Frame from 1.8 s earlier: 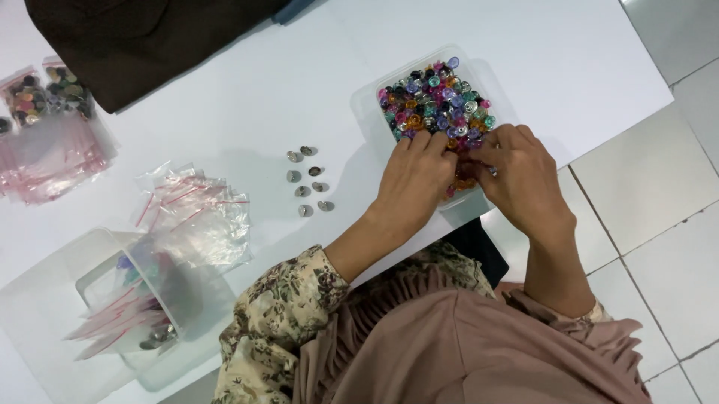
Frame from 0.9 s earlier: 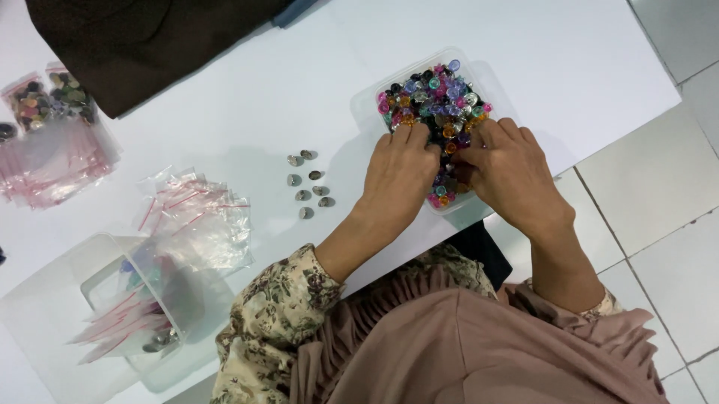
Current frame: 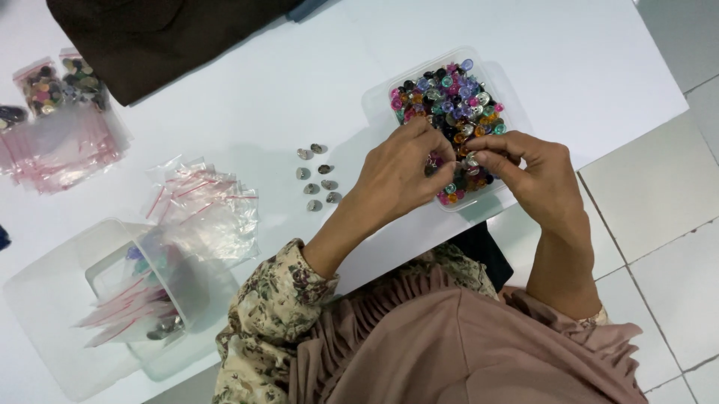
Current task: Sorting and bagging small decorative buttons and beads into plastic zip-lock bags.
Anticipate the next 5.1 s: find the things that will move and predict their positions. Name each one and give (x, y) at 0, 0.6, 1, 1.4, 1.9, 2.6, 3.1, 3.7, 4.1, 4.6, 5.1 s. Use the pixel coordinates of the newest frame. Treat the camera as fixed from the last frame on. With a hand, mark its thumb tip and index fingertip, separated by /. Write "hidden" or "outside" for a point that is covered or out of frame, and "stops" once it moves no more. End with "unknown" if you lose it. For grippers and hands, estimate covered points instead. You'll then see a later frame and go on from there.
small clear zip-lock bag with red seal: hidden hidden hidden hidden (216, 273) (225, 286) (275, 279) (292, 290) (303, 304) (269, 296) (276, 268)
silver-grey button: (456, 166) (325, 233) (311, 236) (306, 239) hidden hidden (302, 239) (302, 239) (302, 239) (302, 239) hidden
silver-grey button: (472, 159) (351, 224) (333, 226) (326, 225) (321, 228) (321, 228) (321, 228) (321, 228) (321, 228) (321, 228) hidden
left hand: (455, 167)/(445, 163) (327, 236)/(323, 233) (314, 238)/(311, 236) (306, 242)/(301, 238) (246, 300)/(244, 298) (211, 301)/(258, 271) (278, 280)/(276, 268) (317, 280)/(304, 270) (328, 328)/(319, 270) (297, 321)/(276, 265) (300, 298)/(280, 237)
right hand: (475, 155)/(470, 144) (357, 220)/(345, 219) (340, 221)/(327, 220) (330, 222)/(322, 220) (235, 275)/(230, 259) (256, 288)/(249, 288) (315, 293)/(307, 285) (300, 304)/(299, 301) (323, 319)/(316, 317) (325, 236)/(318, 218) (325, 231)/(323, 229)

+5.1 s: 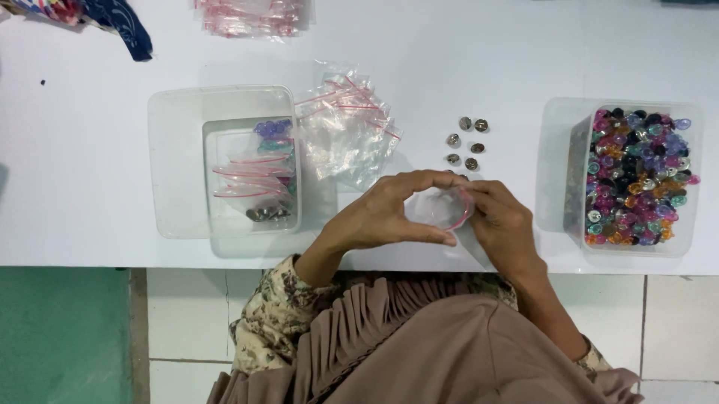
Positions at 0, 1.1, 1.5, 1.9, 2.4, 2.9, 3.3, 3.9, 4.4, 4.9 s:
small clear zip-lock bag with red seal: (440, 209) (483, 191) (481, 191) (460, 138) (461, 143) (468, 161) (476, 175) (477, 178) (470, 157) (465, 145)
left hand: (452, 247)/(462, 182) (489, 226)/(515, 173) (489, 228)/(515, 177) (468, 179)/(482, 111) (470, 180)/(483, 115) (476, 198)/(495, 137) (481, 211)/(505, 157) (481, 214)/(507, 159) (478, 197)/(496, 130) (473, 183)/(486, 118)
right hand: (460, 200)/(460, 197) (512, 202)/(519, 185) (502, 199)/(508, 184) (494, 176)/(495, 163) (455, 183)/(456, 178) (476, 197)/(471, 190) (515, 194)/(517, 181) (508, 190)/(510, 175) (515, 166)/(513, 156) (453, 173)/(454, 168)

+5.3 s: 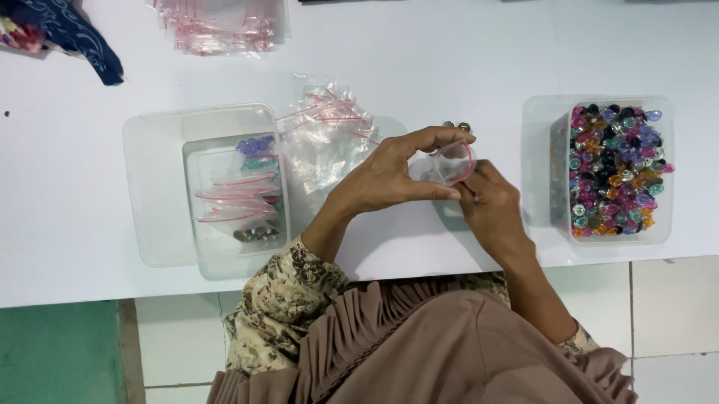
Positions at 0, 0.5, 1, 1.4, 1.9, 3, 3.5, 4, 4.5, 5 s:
small clear zip-lock bag with red seal: (449, 164) (455, 175) (456, 178) (456, 179) (443, 137) (449, 157) stops
dark metallic button: (464, 127) (464, 127) (464, 127) (464, 127) (464, 127) (464, 127) (464, 127) (464, 127) (470, 132) (477, 139)
dark metallic button: (463, 149) (463, 149) (463, 149) (463, 149) (463, 149) (484, 159) (481, 161) hidden hidden hidden
left hand: (461, 200)/(470, 135) (468, 212)/(479, 151) (469, 213)/(481, 153) (468, 215)/(481, 155) (458, 173)/(456, 109) (468, 191)/(471, 129) (468, 195)/(475, 132) (469, 194)/(475, 131) (465, 186)/(467, 122) (465, 188)/(468, 126)
right hand: (454, 181)/(451, 183) (486, 183)/(485, 170) (488, 184)/(490, 169) (485, 182)/(483, 172) (472, 151)/(471, 137) (493, 159)/(491, 149) (490, 162)/(487, 150) (483, 160)/(483, 145) (471, 128)/(471, 109) (450, 152)/(448, 143)

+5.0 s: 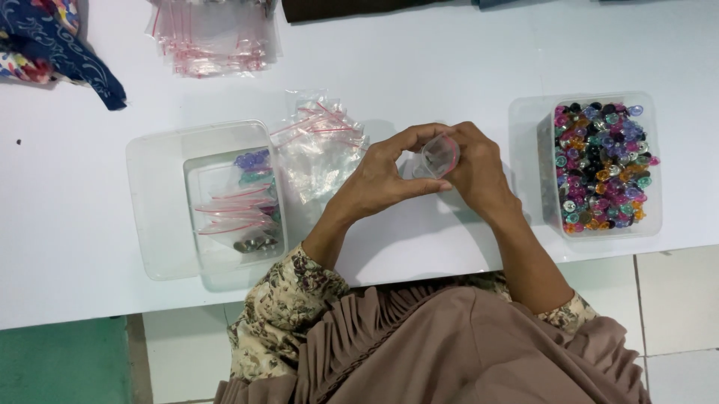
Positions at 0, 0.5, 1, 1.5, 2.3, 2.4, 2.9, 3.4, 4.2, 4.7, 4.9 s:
small clear zip-lock bag with red seal: (435, 158) (435, 161) (434, 165) (434, 165) (421, 148) (424, 146) (440, 143) (459, 124) (442, 127) (458, 136) (454, 134)
dark metallic button: (461, 142) (466, 148) (455, 155) (455, 155) hidden hidden hidden hidden hidden hidden hidden
left hand: (449, 189)/(448, 129) (453, 194)/(453, 134) (454, 194)/(453, 137) (452, 195)/(453, 137) (419, 128)/(439, 112) (423, 129)/(442, 118) (411, 138)/(441, 117) (435, 146)/(430, 106) (433, 148)/(427, 134) (439, 160)/(436, 124) (438, 160)/(435, 124)
right hand: (437, 156)/(435, 147) (468, 149)/(469, 140) (460, 154)/(459, 147) (462, 154)/(459, 145) (466, 127)/(461, 111) (459, 133)/(455, 117) (454, 145)/(458, 133) (459, 130)/(465, 124) (439, 153)/(451, 148) (445, 149)/(449, 138) (447, 151)/(452, 141)

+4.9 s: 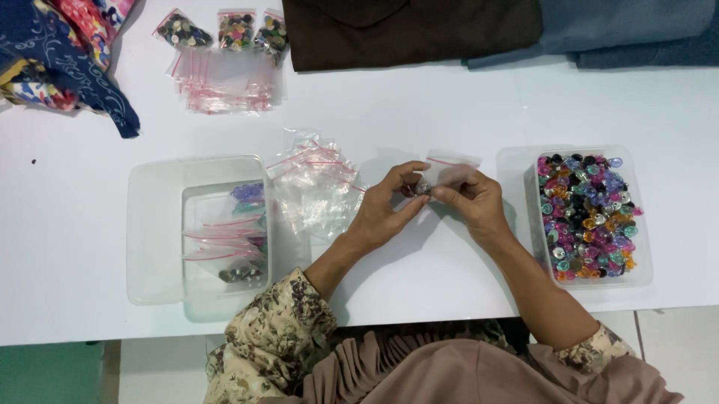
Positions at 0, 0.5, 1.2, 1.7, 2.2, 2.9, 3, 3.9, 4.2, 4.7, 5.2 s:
small clear zip-lock bag with red seal: (443, 176) (448, 181) (442, 180) (448, 182) (456, 182) (458, 189) (456, 187) (449, 182) (448, 176) (451, 181) (445, 179)
left hand: (427, 199)/(424, 165) (428, 191)/(425, 178) (430, 191)/(426, 186) (438, 202)/(431, 173) (445, 212)/(438, 188) (444, 205)/(438, 195) (438, 200)/(433, 192) (431, 187)/(428, 181) (436, 190)/(433, 186) (441, 198)/(434, 185) (439, 194)/(433, 191)
right hand: (437, 192)/(442, 183) (435, 190)/(434, 182) (439, 192)/(444, 189) (446, 187)/(447, 182) (444, 192)/(447, 198) (455, 182)/(450, 184) (453, 180)/(448, 183) (440, 185)/(442, 183) (444, 186)/(447, 187) (447, 186)/(451, 188) (439, 190)/(446, 196)

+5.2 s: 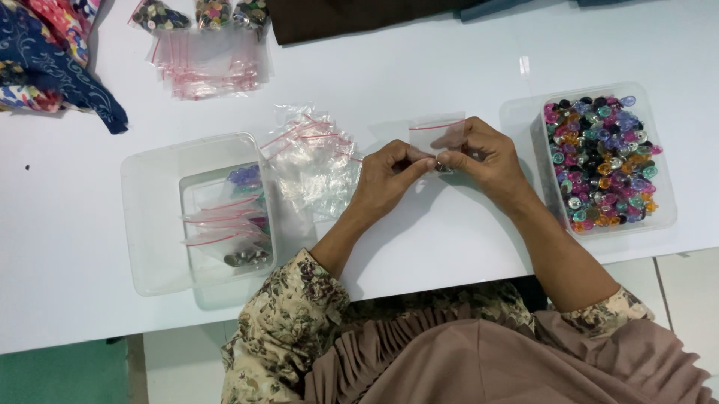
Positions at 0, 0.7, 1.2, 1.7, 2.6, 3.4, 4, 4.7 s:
small clear zip-lock bag with red seal: (438, 144) (436, 142) (440, 144) (441, 147) (459, 160) (430, 135) (442, 133) (437, 138)
left hand: (434, 161)/(427, 158) (433, 159)/(427, 162) (444, 166)/(434, 159) (441, 169)/(432, 167) (454, 182)/(443, 181) (443, 155)/(422, 165) (416, 139)/(428, 138) (431, 153)/(428, 148)
right hand: (433, 155)/(442, 161) (439, 146)/(443, 157) (439, 150)/(439, 149) (437, 157)/(441, 156) (439, 154)/(441, 145) (432, 152)/(435, 151) (445, 138)/(445, 134) (436, 146)/(438, 144)

